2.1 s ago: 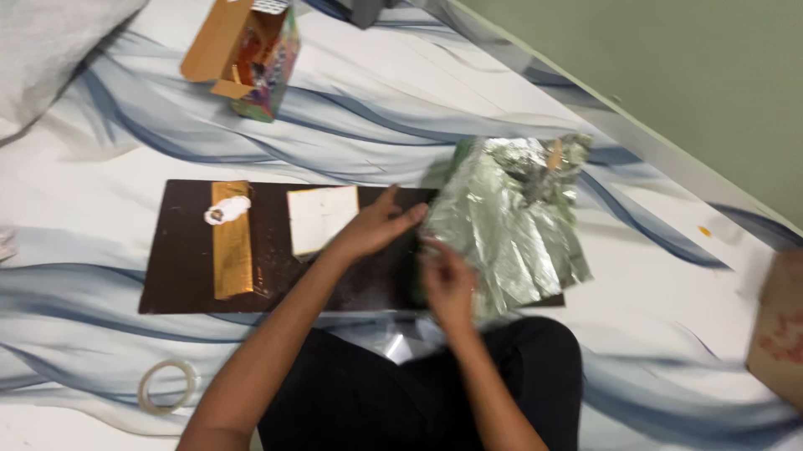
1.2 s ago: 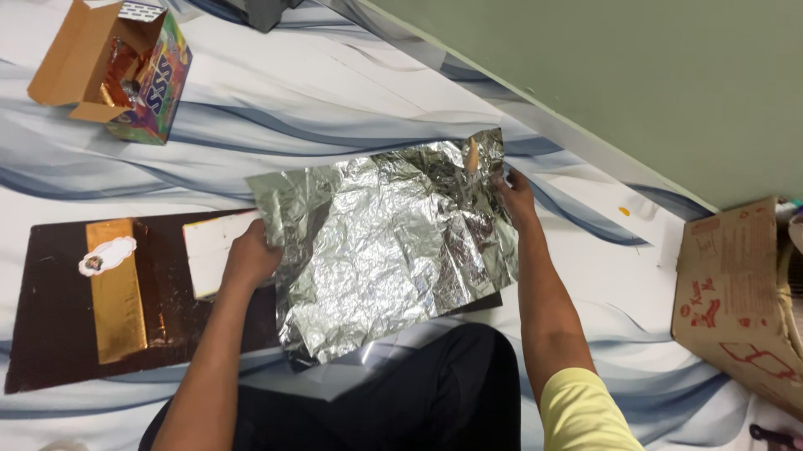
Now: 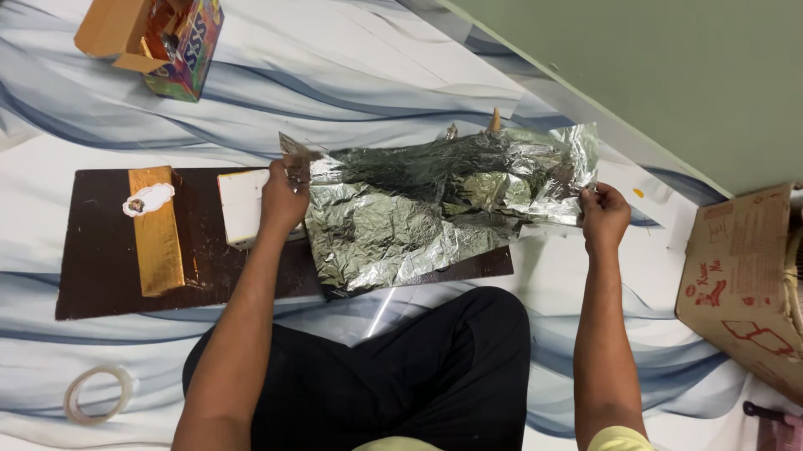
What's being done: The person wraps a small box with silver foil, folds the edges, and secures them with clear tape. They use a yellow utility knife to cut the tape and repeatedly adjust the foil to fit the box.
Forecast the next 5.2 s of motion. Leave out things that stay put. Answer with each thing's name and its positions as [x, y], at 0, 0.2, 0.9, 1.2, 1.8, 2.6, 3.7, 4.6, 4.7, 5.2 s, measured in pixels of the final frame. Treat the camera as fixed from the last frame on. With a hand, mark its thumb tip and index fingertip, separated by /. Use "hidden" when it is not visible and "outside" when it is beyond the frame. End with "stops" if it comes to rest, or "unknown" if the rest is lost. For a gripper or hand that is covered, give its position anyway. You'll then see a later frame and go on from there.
silver and green foil sheet: [420, 204] [425, 215] [419, 210] [417, 216] [417, 228] stops
small white-topped box: [243, 207] [243, 207] [243, 207] [243, 207] [266, 202] [233, 192] [355, 208] [365, 205] stops
left hand: [304, 182]/[287, 165] [299, 181]/[284, 170] [296, 191]/[312, 178] [297, 196]/[310, 188] [295, 202]/[216, 170] [256, 191]/[180, 171] [380, 211]/[331, 179] [352, 219]/[325, 194] [347, 221]/[328, 202] [345, 219]/[328, 200]
right hand: [584, 192]/[588, 188] [573, 195]/[581, 190] [549, 202]/[553, 197] [516, 195]/[529, 180] [334, 290]/[320, 246] [329, 291]/[320, 253] [379, 218]/[379, 210] [379, 232]/[388, 210] [373, 244]/[390, 210] [376, 246]/[393, 209]

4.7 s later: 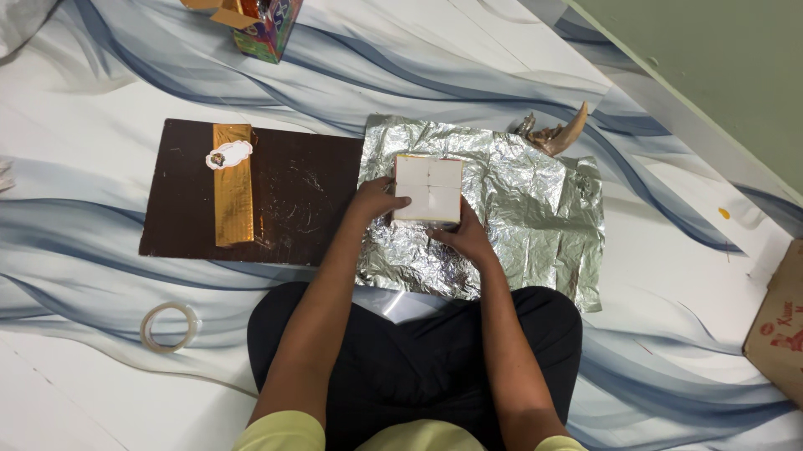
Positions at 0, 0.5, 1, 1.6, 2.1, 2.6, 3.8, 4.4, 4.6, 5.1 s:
silver and green foil sheet: [484, 210] [484, 210] [478, 207] [484, 209] [487, 212] [488, 212] [495, 207] [502, 207] stops
small white-topped box: [427, 189] [426, 188] [422, 191] [422, 187] [421, 189] [421, 190] [449, 188] [443, 187] [447, 190] [454, 193]
left hand: [408, 203]/[391, 181] [406, 201]/[391, 180] [378, 201]/[349, 188] [371, 198]/[366, 176] [382, 198]/[380, 167] [378, 185]/[365, 158] [382, 195]/[348, 172] [414, 193]/[409, 162] [427, 198]/[420, 163] [421, 197]/[426, 165]
right hand: [432, 229]/[452, 197] [433, 231]/[455, 197] [456, 224]/[475, 192] [433, 226]/[455, 191] [423, 226]/[454, 184] [450, 198]/[454, 197] [460, 204]/[483, 181] [450, 203]/[456, 180] [450, 204]/[456, 181] [420, 219]/[435, 233]

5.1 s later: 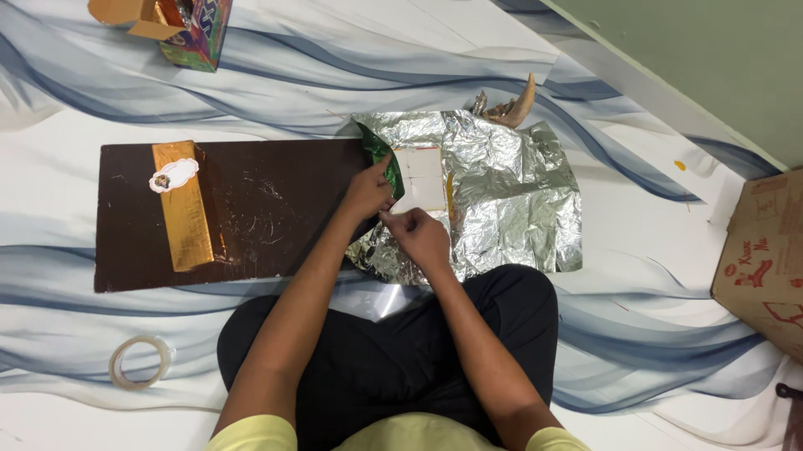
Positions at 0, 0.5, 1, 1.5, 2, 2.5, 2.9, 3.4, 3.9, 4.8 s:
silver and green foil sheet: [467, 194] [469, 198] [465, 197] [428, 212] [345, 141] [337, 142] [335, 150] [370, 155] stops
small white-topped box: [420, 179] [420, 179] [419, 184] [364, 204] [332, 196] [349, 199] [347, 195] [390, 202] stops
left hand: [387, 189]/[388, 156] [390, 189]/[388, 158] [392, 195]/[390, 168] [324, 208]/[332, 187] [335, 222]/[325, 228] [344, 229]/[323, 178] [350, 228]/[332, 169] [385, 244]/[380, 176] [361, 252]/[373, 176] [347, 245]/[372, 175]
right hand: [385, 215]/[404, 227] [368, 256]/[427, 217] [426, 206]/[445, 187] [378, 224]/[393, 197] [357, 184]/[351, 167] [358, 209]/[367, 180] [395, 232]/[394, 222] [442, 226]/[439, 219] [441, 217]/[441, 212] [412, 239]/[418, 186]

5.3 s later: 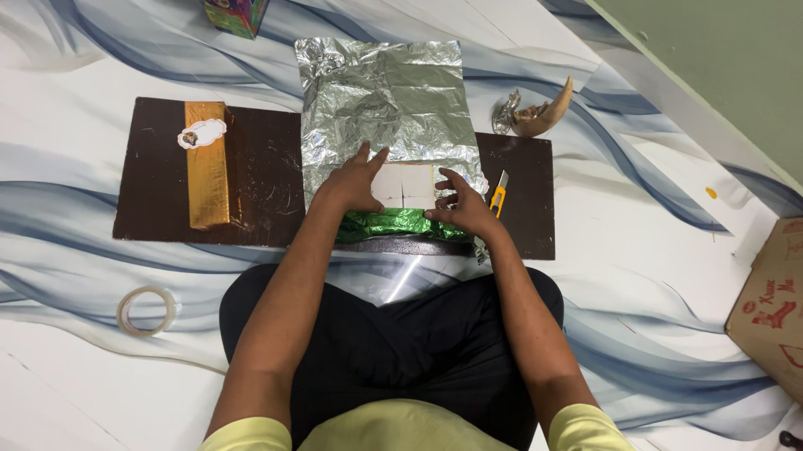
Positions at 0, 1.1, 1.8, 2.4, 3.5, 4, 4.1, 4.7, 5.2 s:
small white-topped box: [404, 187] [408, 190] [418, 185] [425, 177] [424, 178] [427, 177] [428, 177] [431, 177] [415, 187]
white gift label: hidden [481, 181] [537, 160] stops
curved brown tape scrap: [546, 114] [546, 114] [546, 114] [553, 96] [564, 96] [564, 96] [564, 96] [564, 97] [569, 92]
small crumpled foil scrap: [506, 114] [506, 114] [506, 114] [506, 114] [513, 95] [583, 136] [581, 133] stops
left hand: [375, 214]/[385, 147] [386, 230]/[406, 155] [388, 229]/[408, 155] [391, 222]/[411, 149] [390, 222]/[412, 149] [393, 221]/[414, 147] [392, 222]/[414, 148] [393, 223]/[414, 149] [384, 228]/[407, 154]
right hand: [425, 216]/[440, 170] [482, 179]/[491, 173] [551, 161]/[553, 156] [525, 119]/[561, 87] [501, 101]/[520, 88] [577, 140]/[588, 135] [575, 141]/[588, 132] [569, 102]/[596, 93] [551, 94]/[583, 78]

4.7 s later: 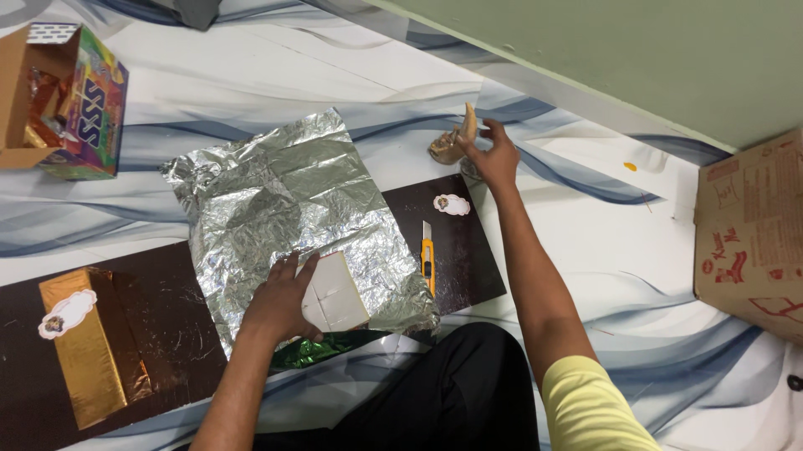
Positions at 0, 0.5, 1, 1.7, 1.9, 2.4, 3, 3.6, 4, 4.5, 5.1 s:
silver and green foil sheet: [296, 234] [296, 234] [288, 254] [287, 258] [289, 250] [289, 252] [289, 310] stops
small white-topped box: [331, 293] [321, 306] [312, 320] stops
roll of clear tape: outside outside outside outside outside outside outside outside outside [390, 378] [403, 386]
yellow utility knife: [427, 261] [427, 261] [427, 261] [427, 261] [427, 261] [427, 261] [427, 261] [451, 245] [462, 274] outside outside
curved brown tape scrap: [455, 140] [452, 147] [459, 167] stops
left hand: [315, 345]/[314, 253] [310, 350]/[309, 259] [302, 358]/[281, 271] [268, 343]/[263, 332] [258, 334]/[261, 328] [237, 329]/[250, 316] [217, 307]/[209, 288] outside outside outside outside
right hand: [463, 143]/[486, 125] [436, 150]/[462, 125] [362, 352]/[364, 319] [373, 303]/[369, 293] [395, 295]/[383, 282] [415, 273]/[409, 263] [444, 235]/[447, 232] [438, 238]/[457, 232] [454, 254]/[462, 246] [427, 447]/[407, 408] outside/[428, 450]

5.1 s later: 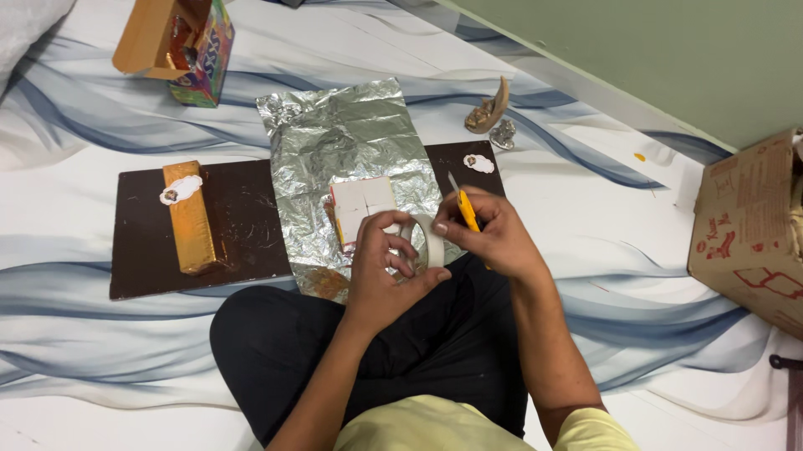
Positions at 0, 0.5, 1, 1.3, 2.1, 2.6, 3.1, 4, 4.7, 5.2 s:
roll of clear tape: [424, 247] [432, 266] [426, 283] [425, 285] [422, 291] [406, 274] [413, 278] [407, 281] [407, 279] [402, 284]
yellow utility knife: [468, 212] [449, 233] [450, 243] [451, 245] [446, 232] [454, 255] [431, 265] [398, 265] [361, 259] [437, 224]
left hand: [444, 275]/[413, 224] [449, 295]/[422, 224] [443, 305]/[432, 246] [446, 313]/[433, 253] [438, 321]/[434, 265] [422, 292]/[408, 235] [425, 293]/[412, 237] [420, 296]/[403, 224] [426, 296]/[406, 223] [416, 294]/[396, 211]
right hand: [439, 230]/[443, 225] [439, 240]/[440, 235] [439, 252]/[443, 247] [439, 257]/[443, 252] [437, 233]/[440, 222] [460, 266]/[462, 242] [420, 265]/[421, 255] [461, 266]/[460, 249] [461, 254]/[453, 238] [489, 235]/[495, 215]

